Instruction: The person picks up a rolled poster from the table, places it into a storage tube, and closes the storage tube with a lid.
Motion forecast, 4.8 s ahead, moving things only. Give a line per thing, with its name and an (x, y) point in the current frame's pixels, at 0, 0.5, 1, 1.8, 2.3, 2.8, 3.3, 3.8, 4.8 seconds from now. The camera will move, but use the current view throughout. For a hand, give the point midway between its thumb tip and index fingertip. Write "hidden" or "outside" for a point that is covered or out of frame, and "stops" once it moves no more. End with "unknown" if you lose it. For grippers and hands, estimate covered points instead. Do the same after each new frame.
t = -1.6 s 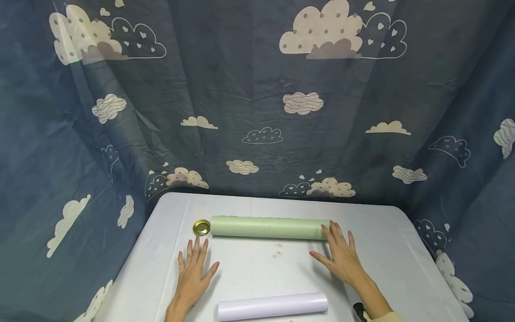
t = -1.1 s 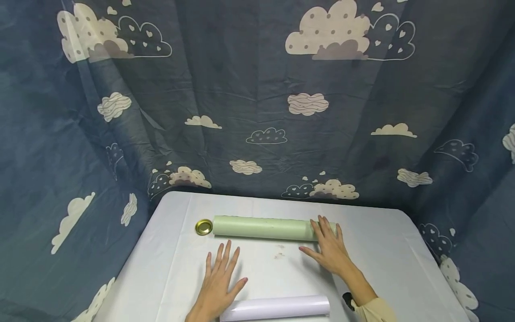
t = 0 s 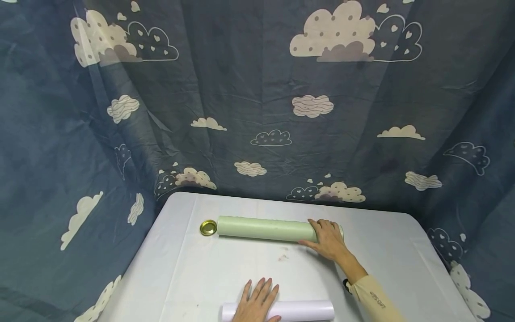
light green storage tube: (281, 230) (279, 232) (279, 232) (293, 231) (315, 261) (310, 268) (308, 268) (303, 270) (293, 274)
rolled white poster: (278, 311) (278, 313) (278, 313) (221, 287) (185, 257) (192, 252) (198, 252) (207, 249) (208, 255)
left hand: (287, 299) (289, 305) (289, 305) (233, 279) (195, 252) (200, 246) (207, 248) (215, 246) (221, 251)
right hand: (310, 230) (310, 235) (307, 236) (326, 240) (358, 274) (355, 282) (352, 281) (343, 279) (332, 280)

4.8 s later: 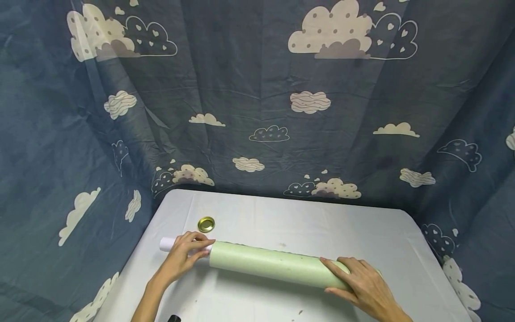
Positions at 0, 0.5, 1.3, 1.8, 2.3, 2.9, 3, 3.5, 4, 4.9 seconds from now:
light green storage tube: (292, 267) (292, 268) (295, 264) (297, 261) (294, 261) (287, 259) (286, 259) (283, 260) (282, 261) (291, 261)
rolled white poster: (208, 250) (207, 252) (207, 245) (209, 242) (206, 242) (202, 242) (201, 242) (205, 242) hidden hidden
left hand: (220, 247) (220, 248) (188, 230) (186, 233) (189, 232) (201, 236) (204, 236) (213, 240) (211, 246) (207, 230)
right hand: (329, 273) (329, 273) (331, 270) (334, 270) (330, 268) (325, 267) (324, 267) (323, 267) (320, 267) (328, 269)

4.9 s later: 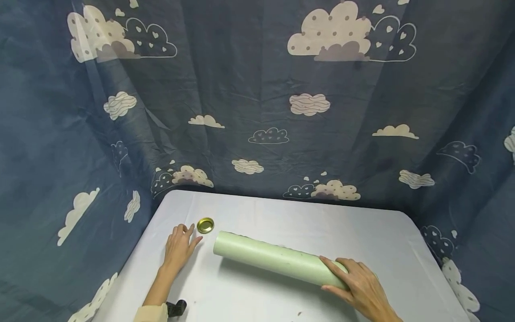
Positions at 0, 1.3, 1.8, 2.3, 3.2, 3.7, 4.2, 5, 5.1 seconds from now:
light green storage tube: (290, 262) (293, 261) (289, 258) (288, 258) (290, 257) (281, 262) (276, 260) (270, 259) (271, 257)
round gold lid: (205, 225) (206, 223) (211, 231) (215, 234) (214, 241) hidden hidden hidden hidden
left hand: (206, 231) (217, 221) (220, 226) (222, 232) (223, 230) (215, 241) (224, 246) (225, 252) (226, 252)
right hand: (327, 271) (332, 269) (328, 268) (327, 268) (324, 264) (317, 264) (313, 262) (328, 259) (328, 256)

